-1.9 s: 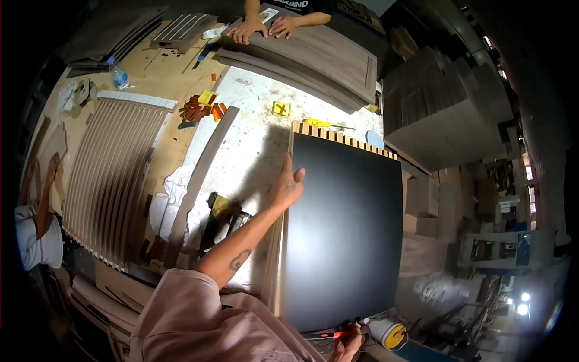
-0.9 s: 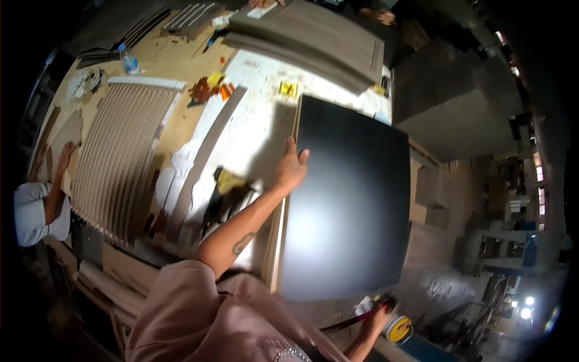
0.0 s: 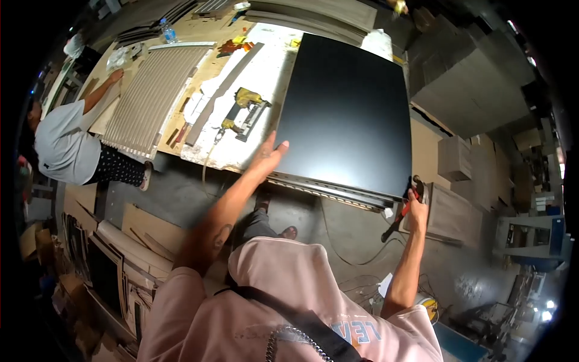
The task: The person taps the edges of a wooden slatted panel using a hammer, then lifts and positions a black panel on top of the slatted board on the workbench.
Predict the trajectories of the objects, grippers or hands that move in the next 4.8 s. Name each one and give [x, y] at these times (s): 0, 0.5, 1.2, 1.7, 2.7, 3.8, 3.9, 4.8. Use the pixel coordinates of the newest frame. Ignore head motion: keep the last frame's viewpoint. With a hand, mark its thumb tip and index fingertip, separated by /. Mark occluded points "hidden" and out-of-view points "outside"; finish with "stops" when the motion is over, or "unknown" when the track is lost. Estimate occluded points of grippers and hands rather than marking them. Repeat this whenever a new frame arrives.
red and black claw hammer: [404, 212] [400, 217] [398, 219] [397, 219] [394, 219] [385, 224] [386, 223] [385, 228]
black-faced slatted wooden panel: [348, 116] [349, 117] [352, 117] [359, 122] [361, 125] [358, 120] [357, 118] [354, 117]
left hand: [287, 143]/[273, 134] [286, 168]/[269, 145] [277, 174]/[273, 149] [279, 172]/[272, 151] [272, 173]/[268, 160] [270, 185]/[274, 175] [269, 186]/[273, 175] [267, 187]/[263, 184]
right hand: [410, 190]/[413, 185] [409, 196]/[411, 190] [407, 205]/[410, 196] [407, 204]/[403, 205] [406, 204]/[404, 202] [401, 208]/[405, 202] [402, 209]/[406, 202] [398, 213]/[400, 207]

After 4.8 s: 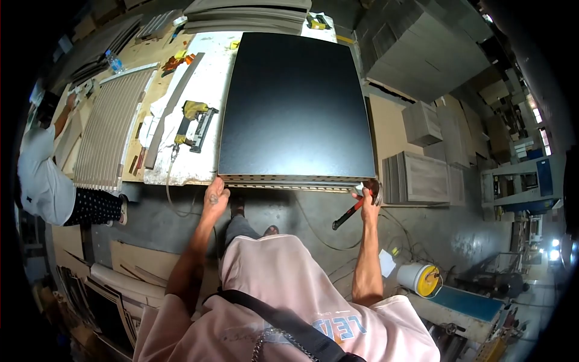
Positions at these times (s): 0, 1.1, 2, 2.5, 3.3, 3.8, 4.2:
red and black claw hammer: [356, 206] [352, 206] [350, 208] [351, 209] [320, 245] [202, 191] [204, 173]
left hand: [227, 192]/[221, 190] [231, 185]/[230, 184] [230, 185]/[229, 185] [230, 187]/[229, 187] [222, 204]/[222, 187] [127, 232]/[128, 226] [108, 260]/[115, 259]
right hand: [366, 188]/[367, 182] [358, 192]/[360, 190] [356, 191]/[359, 189] [359, 192]/[359, 188] [318, 224]/[317, 220] [199, 166]/[201, 169] [203, 144]/[214, 139]

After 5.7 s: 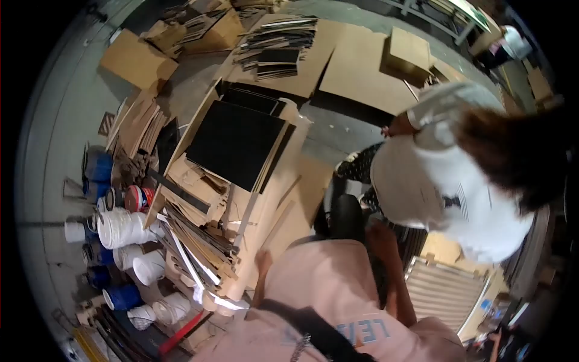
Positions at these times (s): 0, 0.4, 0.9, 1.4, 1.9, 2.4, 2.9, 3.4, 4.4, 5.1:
plain black panel: [235, 143] [235, 143] [235, 135] [247, 161] [223, 191] [283, 221] hidden outside outside [412, 359]
left hand: [267, 252]/[265, 253] [258, 249]/[258, 252] [237, 179]/[245, 182] [237, 212]/[245, 216] [240, 223]/[238, 221] [310, 235]/[317, 224] [448, 361]/[465, 354] [443, 339]/[444, 335] [460, 341]/[461, 342] [441, 323]/[435, 321]
right hand: [367, 231]/[372, 222] [292, 142]/[295, 136] [272, 123]/[278, 113] [284, 138]/[296, 146] [323, 213]/[323, 218] outside unknown

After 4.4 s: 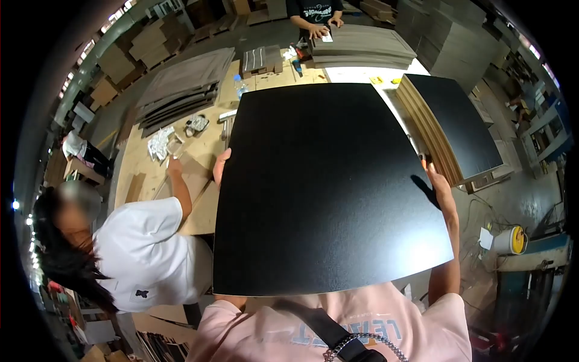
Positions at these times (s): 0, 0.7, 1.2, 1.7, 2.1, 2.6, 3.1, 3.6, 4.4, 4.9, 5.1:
plain black panel: [324, 188] [284, 162] [222, 163] [239, 147] [227, 153] [225, 152] [228, 152] [235, 147] [237, 140] [250, 96] [278, 42]
left hand: [232, 154]/[236, 146] [235, 196]/[246, 192] [203, 182]/[210, 188] [218, 184]/[220, 195] [213, 184]/[216, 195] [215, 182]/[218, 190] [214, 182]/[218, 190] [219, 183]/[221, 192] [214, 178]/[216, 189] [206, 173]/[203, 176] [201, 177]/[198, 171]
right hand: [432, 168]/[425, 174] [389, 182]/[388, 188] [357, 163]/[353, 168] [356, 162]/[355, 169] [327, 159]/[336, 165] [318, 156]/[329, 160] [323, 159]/[331, 164] [320, 159]/[331, 166] [334, 154]/[337, 167] [368, 144]/[364, 148] [374, 121]/[364, 118]

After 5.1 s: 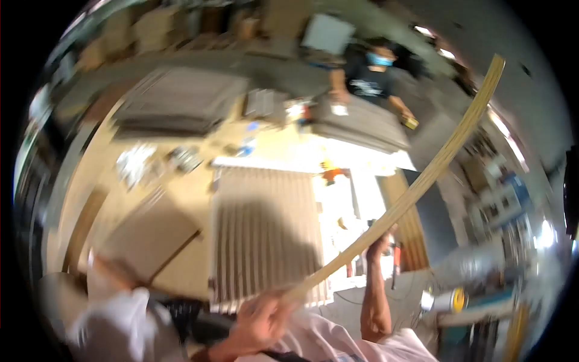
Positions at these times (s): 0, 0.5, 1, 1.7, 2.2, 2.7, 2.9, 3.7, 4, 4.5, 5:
plain black panel: [416, 190] [444, 266] [436, 278] [387, 177] [389, 180] [404, 114] [352, 285] [361, 262] [386, 227] [390, 206] [358, 230]
left hand: [298, 304]/[289, 295] [336, 346]/[350, 331] [331, 357]/[342, 342] [232, 291]/[225, 282] [232, 331]/[224, 320] [187, 234]/[174, 194] [217, 162]/[223, 127] [214, 178]/[228, 172] [244, 199]/[251, 183] [259, 221]/[263, 205] [363, 153]/[347, 142]
right hand: [391, 228]/[380, 221] [417, 220]/[403, 214] [422, 218]/[407, 215] [457, 226]/[448, 217] [463, 227]/[452, 214] [481, 234]/[475, 219] [466, 218]/[460, 208] [448, 224]/[437, 216] [443, 241]/[430, 237] [423, 250]/[417, 252] [428, 225]/[413, 222]

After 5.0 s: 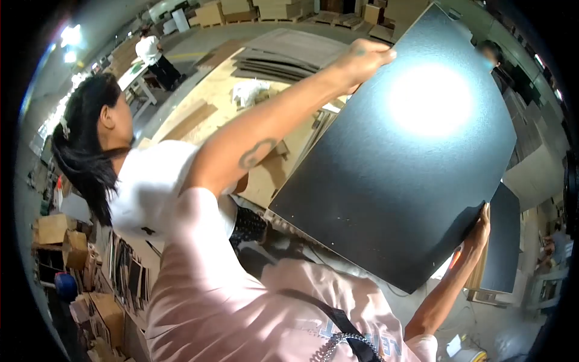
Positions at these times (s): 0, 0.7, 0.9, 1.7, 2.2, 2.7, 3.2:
plain black panel: [412, 158] [364, 187] [354, 182] [342, 171] [340, 170] [340, 169] [342, 166]
left hand: [398, 56]/[397, 59] [324, 141]/[322, 150] [315, 143]/[313, 151] [306, 141]/[302, 147] [305, 145]/[302, 150] [305, 147]/[302, 149] [312, 146]/[306, 146]
right hand: [489, 203]/[477, 196] [437, 206]/[434, 208] [422, 192]/[425, 199] [403, 178]/[407, 184] [400, 177]/[403, 184] [397, 180]/[402, 185] [385, 184]/[392, 186]

